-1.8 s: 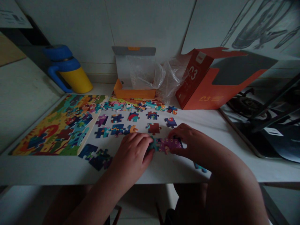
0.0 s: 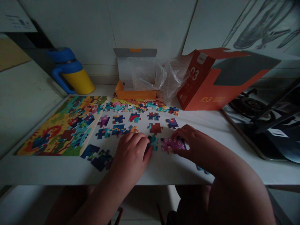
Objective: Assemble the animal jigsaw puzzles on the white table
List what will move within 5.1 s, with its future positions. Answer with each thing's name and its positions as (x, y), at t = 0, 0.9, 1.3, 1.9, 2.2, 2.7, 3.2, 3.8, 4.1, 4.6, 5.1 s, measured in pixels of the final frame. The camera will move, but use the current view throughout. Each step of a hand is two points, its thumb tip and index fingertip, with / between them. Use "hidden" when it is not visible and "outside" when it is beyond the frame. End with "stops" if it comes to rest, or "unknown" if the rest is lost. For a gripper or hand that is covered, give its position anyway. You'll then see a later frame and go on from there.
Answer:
purple octopus puzzle section: (173, 145) (172, 145) (165, 146) stops
teal and purple puzzle section: (153, 143) (150, 141) (145, 143) stops
dark blue striped puzzle piece: (119, 129) (119, 129) (119, 129) (119, 129) (119, 129) (119, 129) (119, 129) (119, 129) (115, 130) (126, 143) (170, 130)
left hand: (149, 146)/(150, 145) (149, 146)/(148, 145) (148, 158)/(149, 149) (93, 165)/(91, 153) (99, 166)/(104, 152) (115, 134)/(115, 123) (116, 134)/(110, 126) (116, 135)/(111, 127) (114, 133)/(110, 128) (119, 145)/(116, 142) (126, 141)/(125, 143)
right hand: (176, 148)/(173, 140) (175, 147)/(172, 140) (161, 147)/(156, 136) (146, 161)/(138, 152) (134, 168)/(128, 161) (121, 176)/(117, 167) (117, 170)/(116, 165) (116, 169)/(114, 162) (116, 170)/(115, 164) (129, 143)/(126, 141) (170, 130)/(169, 128)

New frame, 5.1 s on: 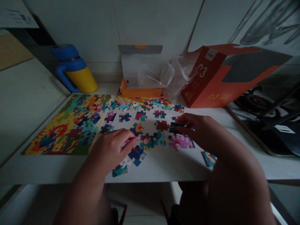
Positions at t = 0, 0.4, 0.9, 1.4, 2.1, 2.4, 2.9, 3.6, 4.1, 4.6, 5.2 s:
dark blue striped puzzle piece: (177, 128) (176, 130) (174, 134) (174, 134) (174, 135) (173, 137) (173, 137) (173, 135) (170, 127) stops
teal and pink puzzle piece: hidden hidden hidden hidden hidden hidden hidden hidden hidden (97, 103) (157, 129)
left hand: (135, 139)/(133, 141) (136, 139)/(133, 142) (136, 139)/(133, 142) (136, 139)/(133, 142) (135, 139)/(132, 144) (136, 139)/(133, 144) (136, 140)/(133, 145) (134, 138)/(131, 143) (103, 112)/(101, 110) (103, 103)/(98, 106) (151, 128)/(137, 125)
right hand: (179, 128)/(177, 126) (179, 129)/(174, 128) (177, 134)/(171, 131) (175, 137)/(169, 131) (176, 138)/(172, 133) (175, 138)/(173, 134) (174, 138)/(172, 134) (170, 138)/(170, 131) (171, 127)/(172, 123) (193, 121)/(194, 119) (180, 146)/(185, 134)

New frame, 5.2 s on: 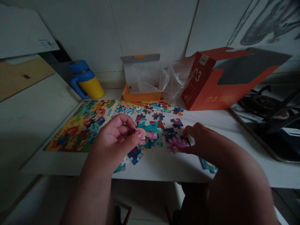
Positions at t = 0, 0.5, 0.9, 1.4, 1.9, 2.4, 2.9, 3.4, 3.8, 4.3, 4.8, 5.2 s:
purple octopus puzzle section: (178, 144) (172, 140) (167, 137) (167, 137) (167, 137) (167, 137) (167, 137) (167, 137) (175, 139) stops
teal and pink puzzle piece: (148, 130) (158, 130) (161, 138) (159, 128) (161, 139) (164, 143) (174, 151) (186, 157) (183, 155) stops
left hand: (142, 129)/(131, 127) (158, 136)/(154, 133) (155, 137)/(153, 136) (156, 134)/(154, 132) (161, 142)/(161, 140) (160, 140)/(160, 136) (170, 158)/(171, 153) (169, 155)/(172, 153) (167, 152)/(169, 150) (167, 153)/(169, 146) stops
right hand: (178, 148)/(183, 137) (165, 135)/(167, 135) (165, 145)/(166, 146) (164, 132)/(166, 139) (163, 136)/(165, 137) (167, 141)/(171, 148) (172, 142)/(172, 143) (185, 150)/(183, 147) (183, 148)/(183, 141) (184, 147)/(185, 142) (184, 145)/(184, 144) (185, 140)/(186, 141)

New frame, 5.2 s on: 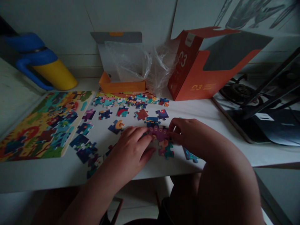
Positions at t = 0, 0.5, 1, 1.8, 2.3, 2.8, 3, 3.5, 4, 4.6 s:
purple octopus puzzle section: (160, 133) (154, 131) stops
teal and purple puzzle section: hidden hidden hidden (147, 139) (142, 139) (141, 139) (141, 140) (137, 139) (134, 140) (138, 150)
teal and pink puzzle piece: (166, 149) (167, 148) (164, 152) (159, 152) (156, 154) (155, 153) (154, 150) (153, 147) stops
left hand: (151, 147)/(154, 139) (153, 146)/(154, 142) (161, 168)/(155, 149) (149, 150)/(149, 144) (144, 141)/(147, 134) (144, 142)/(145, 137) (144, 144)/(146, 139) (140, 139)/(144, 133) (137, 142)/(141, 134) (143, 156)/(145, 145)
right hand: (170, 132)/(171, 133) (170, 154)/(173, 141) (164, 151)/(175, 152) (162, 149)/(165, 143) (160, 155)/(161, 145) (159, 154)/(164, 143) (155, 150)/(162, 140) (155, 147)/(160, 137) (155, 144)/(160, 142) (155, 147)/(157, 137)

